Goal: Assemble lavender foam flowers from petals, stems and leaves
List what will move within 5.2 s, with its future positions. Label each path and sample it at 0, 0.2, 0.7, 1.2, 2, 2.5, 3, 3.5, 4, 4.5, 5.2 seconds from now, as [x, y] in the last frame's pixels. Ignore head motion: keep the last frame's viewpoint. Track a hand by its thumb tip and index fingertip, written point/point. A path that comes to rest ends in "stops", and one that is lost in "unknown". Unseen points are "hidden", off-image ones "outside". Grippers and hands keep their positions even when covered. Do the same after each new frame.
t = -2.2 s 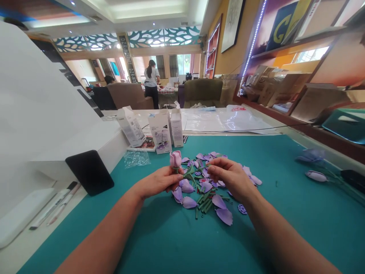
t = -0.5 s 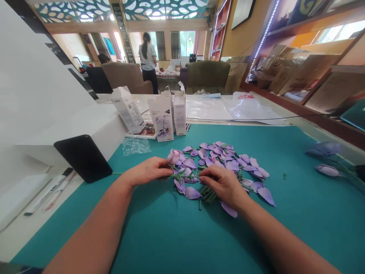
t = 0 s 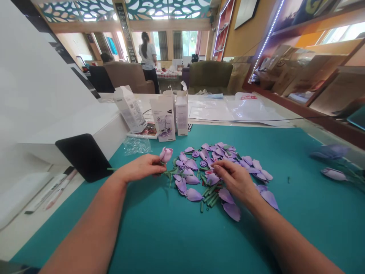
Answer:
green flower stem with pink-lavender bud and leaves: [164, 168] [159, 167] [151, 165] [150, 166] [150, 169] stops
small purple wheel-shaped flower base: [203, 164] [203, 164] [203, 164] [203, 164] [203, 164] [203, 164] [202, 162] [195, 163] [182, 157] [186, 163] [196, 172]
small purple wheel-shaped flower base: [196, 154] [196, 154] [196, 154] [196, 154] [196, 154] [196, 154] [196, 154] [195, 153] [195, 152] [197, 151] [207, 174]
left hand: [169, 170]/[164, 174] [164, 168]/[160, 171] [156, 168]/[153, 167] [153, 168]/[150, 168] [152, 171]/[152, 163] [146, 173]/[156, 154] [141, 143]/[147, 141] [193, 164]/[194, 162] [181, 156]/[180, 158] [189, 162]/[188, 161] [199, 172]/[199, 169]
right hand: [214, 167]/[210, 169] [217, 166]/[214, 169] [213, 170]/[211, 172] [212, 171]/[210, 174] [210, 164]/[209, 167] [205, 154]/[203, 156] [204, 164]/[205, 167] [196, 161]/[199, 166] [198, 153]/[192, 155] [199, 152]/[195, 152] [208, 173]/[204, 171]

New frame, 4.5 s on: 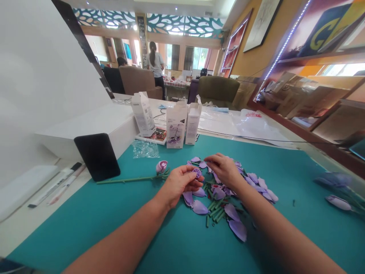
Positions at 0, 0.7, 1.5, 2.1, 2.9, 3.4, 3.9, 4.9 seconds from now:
small purple wheel-shaped flower base: [197, 174] [208, 184] [219, 194] [218, 198] [220, 198] [217, 199] stops
small purple wheel-shaped flower base: [205, 162] [218, 187] [227, 189] [225, 189] [227, 188] [224, 190] stops
left hand: [200, 173]/[199, 171] [210, 184]/[210, 181] [197, 184]/[196, 179] [114, 157]/[71, 144] [110, 153]/[71, 148] [101, 169]/[97, 160] [98, 164]/[97, 161] [89, 157]/[97, 160]
right hand: [208, 163]/[203, 162] [219, 186]/[214, 183] [226, 188]/[220, 188] [225, 188]/[219, 187] [227, 187]/[221, 186] [221, 190]/[218, 189] stops

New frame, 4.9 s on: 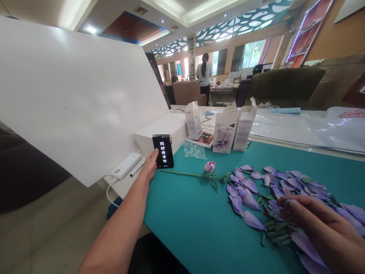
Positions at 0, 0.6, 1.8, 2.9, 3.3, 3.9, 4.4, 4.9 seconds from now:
left hand: [160, 149]/[163, 152] [169, 160]/[163, 153] [166, 154]/[162, 152] [164, 147]/[162, 147] [164, 147]/[162, 148] [167, 145]/[160, 144] [162, 144]/[161, 146] [170, 156]/[160, 149]

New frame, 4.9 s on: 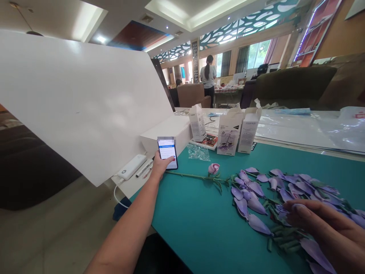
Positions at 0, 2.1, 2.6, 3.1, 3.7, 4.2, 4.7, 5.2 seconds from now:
small purple wheel-shaped flower base: [282, 211] hidden hidden [281, 212] [277, 206] [289, 194] [280, 193] [287, 200]
small purple wheel-shaped flower base: [295, 207] hidden hidden [293, 207] [299, 206] [319, 201] [301, 195] [296, 200]
left hand: [174, 157]/[165, 151] [172, 160]/[168, 155] [160, 151]/[164, 153] [161, 150]/[163, 154] [247, 184]/[252, 188] [299, 201]/[296, 194] [283, 202]/[284, 190] [285, 199]/[291, 204]

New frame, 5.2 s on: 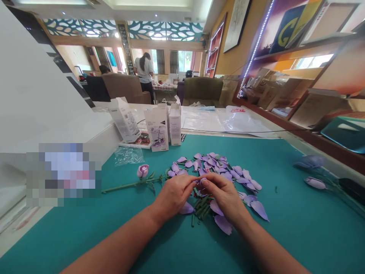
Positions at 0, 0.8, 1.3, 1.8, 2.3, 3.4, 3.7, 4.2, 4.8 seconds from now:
small purple wheel-shaped flower base: [202, 181] [199, 183] [200, 184] [201, 184] [201, 184] [201, 189] [203, 179] [205, 180] [203, 183]
left hand: [197, 183]/[202, 184] [198, 181]/[202, 185] [202, 189]/[205, 184] [202, 188]/[204, 187] [201, 187]/[204, 185] [202, 189]/[200, 195] [183, 172]/[188, 171] [157, 172]/[161, 164] [164, 183]/[166, 179]
right hand: [202, 181]/[198, 181] [200, 187]/[200, 188] [202, 185]/[204, 189] [201, 185]/[204, 190] [201, 185]/[204, 190] [200, 192]/[193, 185] [200, 185]/[199, 176] [201, 184]/[199, 178] [198, 188]/[197, 180]

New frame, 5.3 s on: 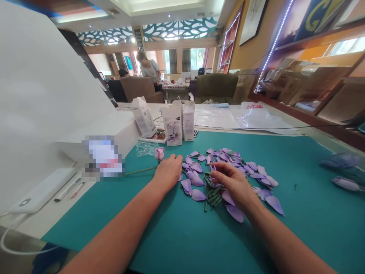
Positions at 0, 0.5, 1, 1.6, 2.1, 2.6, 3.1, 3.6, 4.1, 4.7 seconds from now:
green flower stem with pink-lavender bud and leaves: [158, 166] [166, 167] [167, 167] [168, 167] [169, 167] [170, 166] [169, 167] [166, 169] stops
small purple wheel-shaped flower base: [213, 168] [201, 164] [199, 168] [198, 169] [198, 169] [209, 164] [200, 170] [200, 172] [200, 171] hidden
small purple wheel-shaped flower base: [214, 169] [203, 164] [200, 168] [200, 169] [200, 169] [210, 164] [201, 171] [201, 172] [201, 171] hidden
left hand: [179, 165]/[180, 164] [193, 168]/[194, 171] [192, 171]/[193, 173] [191, 174]/[193, 175] [190, 173]/[192, 175] [194, 171]/[196, 173] [195, 173]/[195, 175] [193, 174]/[193, 176] [192, 176]/[193, 177] [191, 171]/[191, 176]
right hand: [210, 172]/[209, 166] [199, 168]/[201, 162] [198, 173]/[197, 166] [196, 174]/[197, 168] [196, 174]/[197, 168] [210, 169]/[208, 164] [203, 176]/[198, 169] [200, 177]/[198, 169] [201, 177]/[197, 169] [233, 161]/[228, 161]

